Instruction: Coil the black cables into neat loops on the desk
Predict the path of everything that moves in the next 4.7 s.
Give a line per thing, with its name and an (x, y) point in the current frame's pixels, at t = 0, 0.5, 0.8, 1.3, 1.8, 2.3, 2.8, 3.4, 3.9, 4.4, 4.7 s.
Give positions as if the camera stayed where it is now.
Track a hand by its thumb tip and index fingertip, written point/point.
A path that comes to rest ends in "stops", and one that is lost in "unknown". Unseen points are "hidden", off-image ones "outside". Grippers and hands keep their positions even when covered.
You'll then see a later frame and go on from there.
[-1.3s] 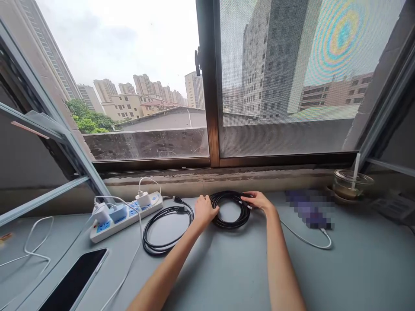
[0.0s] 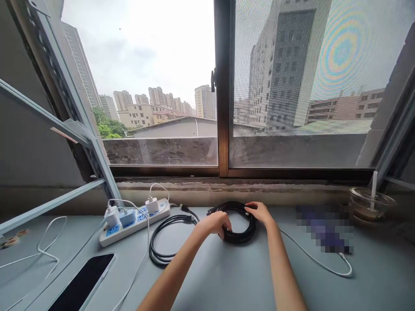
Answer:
short black HDMI cable: (172, 238) (172, 238) (177, 239) (181, 203) (196, 207) (219, 215) (235, 197) (209, 206) (215, 204) (224, 197) (222, 208)
left hand: (223, 241)/(232, 236) (212, 220)/(202, 225) (206, 236)/(200, 239) (176, 175)/(175, 183) (205, 174)/(199, 170) (156, 166)/(165, 173) (134, 160)/(152, 161) (192, 167)/(208, 167) (186, 186)/(205, 182) (211, 174)/(221, 176) (216, 177)/(214, 182)
right hand: (244, 204)/(244, 204) (252, 195)/(252, 194) (259, 180)/(257, 178) (251, 175)/(245, 172) (209, 218)/(218, 224) (274, 181)/(261, 191) (361, 180)/(324, 152) (203, 207)/(211, 174) (238, 171)/(255, 148) (212, 186)/(241, 149) (217, 183)/(237, 150)

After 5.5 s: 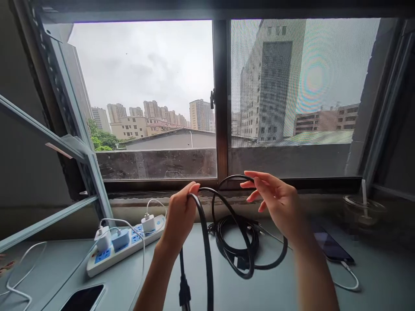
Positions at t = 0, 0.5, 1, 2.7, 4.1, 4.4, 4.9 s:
short black HDMI cable: (227, 229) (223, 240) (226, 236) (217, 185) (229, 205) (230, 207) (226, 207)
left hand: (198, 187)/(193, 205) (205, 189)/(198, 205) (217, 194)/(199, 200) (225, 191)/(230, 197) (208, 179)/(208, 204) (211, 183)/(216, 180) (215, 187)/(217, 191)
right hand: (255, 178)/(244, 174) (221, 200)/(216, 186) (229, 211)/(215, 193) (247, 212)/(240, 197) (243, 180)/(240, 172) (242, 181)/(238, 173) (236, 184)/(243, 185)

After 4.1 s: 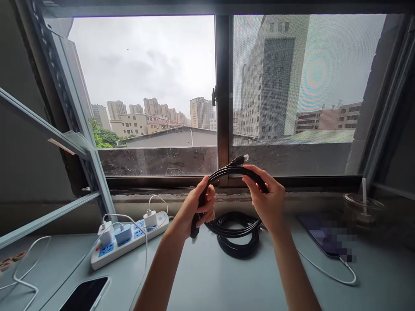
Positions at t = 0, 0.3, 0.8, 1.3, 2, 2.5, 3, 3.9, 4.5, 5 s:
short black HDMI cable: (230, 200) (231, 202) (227, 202) (234, 208) (248, 214) (246, 214) (248, 221) (242, 225) stops
left hand: (210, 175)/(210, 199) (213, 179)/(217, 176) (217, 183)/(219, 187) (214, 177)/(205, 199) (235, 187)/(226, 203) (240, 195)/(224, 205) (236, 204)/(230, 217) (226, 217)/(226, 216) stops
right hand: (244, 176)/(241, 169) (243, 177)/(240, 170) (238, 181)/(244, 181) (255, 173)/(244, 184) (249, 181)/(252, 179) (245, 190)/(244, 180) (256, 210)/(258, 207) (256, 215)/(258, 215) (253, 216)/(253, 218) (251, 216)/(252, 216)

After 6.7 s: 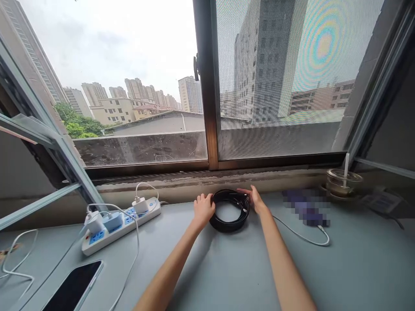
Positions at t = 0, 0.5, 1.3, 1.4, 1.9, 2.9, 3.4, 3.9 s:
long black coiled cable: (229, 213) (229, 213) (229, 213) (229, 213) (229, 213) (229, 213) (228, 217) (192, 225)
short black HDMI cable: (230, 208) (228, 209) (228, 209) (229, 210) (229, 209) (230, 210) (230, 212) (195, 220)
left hand: (212, 202)/(213, 196) (212, 205)/(207, 204) (211, 203)/(208, 203) (211, 204)/(208, 203) (212, 203)/(208, 203) (199, 203)/(192, 209) (163, 194)/(159, 204) (168, 193)/(168, 198)

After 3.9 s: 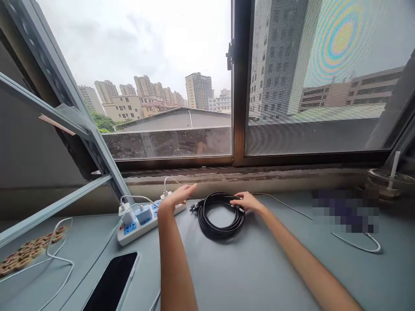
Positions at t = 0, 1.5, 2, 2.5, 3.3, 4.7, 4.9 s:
long black coiled cable: (220, 218) (207, 230) stops
short black HDMI cable: (221, 213) (196, 223) (196, 223) (196, 223) (198, 223) (224, 206) (245, 197)
left hand: (197, 185)/(195, 190) (165, 192)/(160, 206) (177, 187)/(169, 199) (191, 186)/(180, 198) (212, 184)/(200, 194) (228, 185)/(216, 206) (259, 195)/(246, 203)

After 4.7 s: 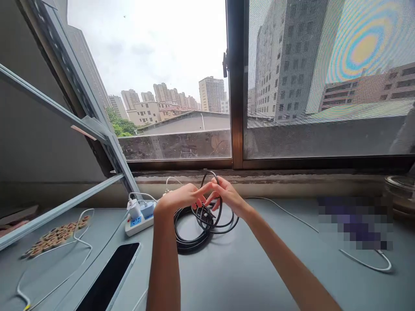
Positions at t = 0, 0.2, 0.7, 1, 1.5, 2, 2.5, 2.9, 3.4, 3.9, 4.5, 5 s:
short black HDMI cable: (213, 207) (227, 201) (229, 209) (226, 202) (235, 188) (235, 181) (226, 176) (229, 172) (227, 168) (253, 176) (254, 176) (249, 189)
left hand: (215, 188)/(204, 207) (235, 200)/(227, 207) (204, 148)/(212, 158) (173, 144)/(189, 148) (202, 146)/(203, 163) (245, 166)/(229, 168) (230, 154)/(212, 167) (234, 156)/(214, 168) (214, 154)/(202, 167) (173, 148)/(166, 159) (215, 169)/(206, 141) (217, 154)/(220, 147)
right hand: (207, 182)/(212, 187) (226, 165)/(219, 174) (231, 192)/(233, 182) (241, 209)/(242, 191) (258, 162)/(249, 166) (247, 166)/(240, 147) (226, 178)/(233, 192) (229, 168)/(234, 166) (259, 150)/(254, 154) (357, 136)/(324, 137) (326, 138)/(298, 136) (250, 176)/(245, 152)

